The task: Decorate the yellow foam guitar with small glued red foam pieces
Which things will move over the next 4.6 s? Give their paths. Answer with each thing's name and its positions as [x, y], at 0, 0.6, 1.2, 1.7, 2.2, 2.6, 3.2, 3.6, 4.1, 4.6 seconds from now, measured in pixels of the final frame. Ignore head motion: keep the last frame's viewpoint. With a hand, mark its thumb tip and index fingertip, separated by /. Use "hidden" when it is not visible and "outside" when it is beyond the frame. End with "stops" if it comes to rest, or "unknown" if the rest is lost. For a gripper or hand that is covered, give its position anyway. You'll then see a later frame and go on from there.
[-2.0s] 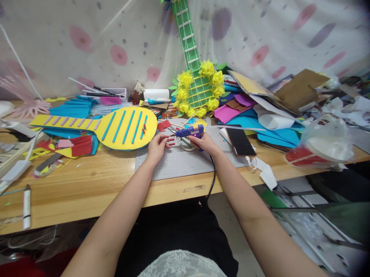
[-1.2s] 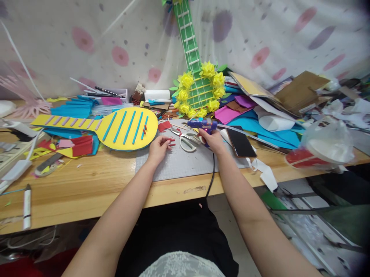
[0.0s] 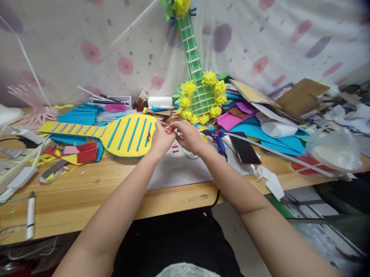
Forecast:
small red foam piece: [168, 127] [158, 123] [151, 130] [152, 130] [152, 130] [152, 130] [153, 131] [153, 131] [153, 130] [150, 130]
right hand: [176, 134]/[169, 129] [157, 125]/[157, 123] [152, 129]/[152, 128] [153, 130]/[152, 130] [153, 131]/[152, 131] [153, 131]/[153, 132] [154, 131]/[154, 133] [154, 132]/[154, 133] [156, 130]/[152, 129] [152, 132]/[148, 133]

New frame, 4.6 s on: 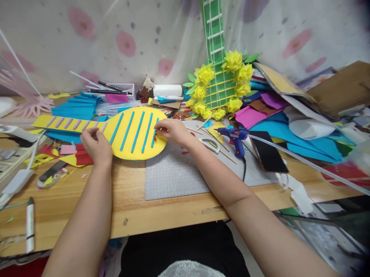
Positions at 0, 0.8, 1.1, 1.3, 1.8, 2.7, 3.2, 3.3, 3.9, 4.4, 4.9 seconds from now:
small red foam piece: [185, 148] [185, 148] [185, 148] [185, 148] [185, 148] [185, 148] [186, 146] [185, 145] [191, 143] [186, 144] [184, 147]
left hand: [98, 134]/[97, 130] [99, 135]/[99, 129] [99, 134]/[99, 130] [98, 134]/[98, 130] [94, 135]/[93, 130] [63, 145]/[56, 135] [138, 138]/[136, 130] [146, 141]/[146, 134] [184, 151]/[184, 152] [184, 152]/[181, 144] [182, 148]/[181, 147]
right hand: [160, 131]/[154, 131] [160, 134]/[158, 136] [160, 134]/[158, 136] [160, 135]/[156, 133] [172, 121]/[170, 119] [190, 140]/[192, 142] [186, 146]/[186, 145] [188, 144]/[187, 144] [193, 144]/[193, 138] [189, 144]/[192, 139] [183, 148]/[186, 146]

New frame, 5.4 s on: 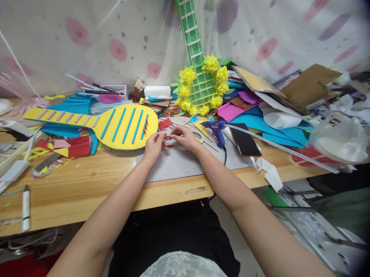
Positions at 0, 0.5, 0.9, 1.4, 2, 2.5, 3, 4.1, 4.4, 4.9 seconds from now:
white-handled scissors: [195, 136] [195, 136] [184, 139] [191, 134] [187, 140] [185, 142] [185, 142] [185, 142] [188, 136] [185, 138]
left hand: [166, 133]/[167, 136] [169, 137]/[166, 137] [170, 137]/[167, 134] [173, 140]/[166, 137] [166, 136]/[156, 131] [167, 139]/[157, 129] [167, 141]/[159, 128] [169, 141]/[161, 132] [169, 139]/[164, 136] [164, 134]/[161, 142]
right hand: [169, 136]/[171, 136] [185, 133]/[187, 132] [183, 138]/[191, 135] [188, 136]/[190, 140] [185, 143]/[192, 141] [183, 147]/[189, 143] [184, 147]/[190, 143] [185, 145]/[193, 143] [187, 139]/[193, 137] [187, 142]/[188, 138]

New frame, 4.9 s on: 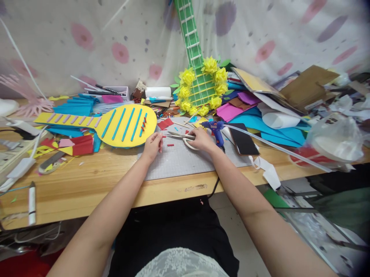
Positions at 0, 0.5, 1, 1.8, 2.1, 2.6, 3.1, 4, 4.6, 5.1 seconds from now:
white-handled scissors: [184, 137] [180, 136] [176, 139] [177, 139] [176, 140] [176, 140] [177, 140] [177, 140] [186, 132] [183, 136]
left hand: [164, 133]/[161, 141] [162, 131]/[161, 135] [165, 133]/[163, 134] [164, 130]/[163, 137] [165, 131]/[163, 138] [163, 129]/[163, 141] [162, 128]/[161, 143] [162, 128]/[160, 144] [167, 133]/[166, 136] [164, 134]/[165, 134]
right hand: [186, 142]/[188, 137] [178, 142]/[184, 136] [172, 145]/[179, 142] [173, 145]/[180, 143] [171, 147]/[179, 144] [173, 147]/[179, 144] [174, 145]/[181, 145] [174, 147]/[181, 145] [187, 138]/[190, 134] [186, 141]/[187, 135]

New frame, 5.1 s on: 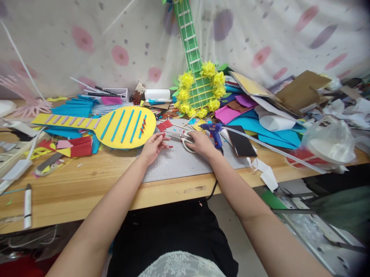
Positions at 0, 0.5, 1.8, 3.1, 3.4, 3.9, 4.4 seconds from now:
blue hot glue gun: [213, 130] [213, 128] [187, 129] [188, 131] stops
right hand: [185, 143]/[186, 137] [203, 137]/[207, 141] [183, 133]/[186, 140] [184, 135]/[188, 141] [183, 135]/[188, 142] stops

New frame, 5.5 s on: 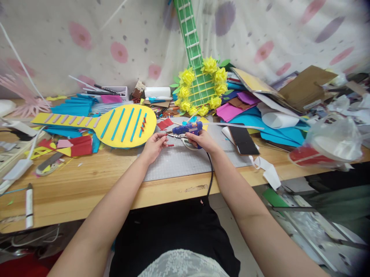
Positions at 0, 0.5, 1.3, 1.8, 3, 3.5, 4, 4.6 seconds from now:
blue hot glue gun: [190, 129] [191, 130] [191, 129] [221, 120] [215, 126] stops
yellow foam guitar: [118, 125] [118, 125] [118, 125] [118, 125] [118, 125] [118, 125] [126, 132] [134, 139]
small red foam piece: [145, 120] [145, 120] [145, 120] [145, 120] [145, 120] [145, 120] [145, 120] [164, 136]
small red foam piece: [165, 134] [165, 134] [165, 134] [164, 135] [160, 130] [167, 127] [177, 125] [173, 123]
left hand: [168, 136]/[165, 136] [167, 136]/[165, 136] [167, 134]/[167, 136] [166, 133]/[166, 136] [169, 136]/[159, 133] [150, 122]/[138, 118] unknown
right hand: [186, 133]/[192, 140] [186, 134]/[192, 141] [185, 133]/[192, 141] [212, 122]/[212, 127] [165, 136]/[159, 136] [170, 129]/[167, 129] [178, 126]/[182, 124] [173, 125]/[177, 123]

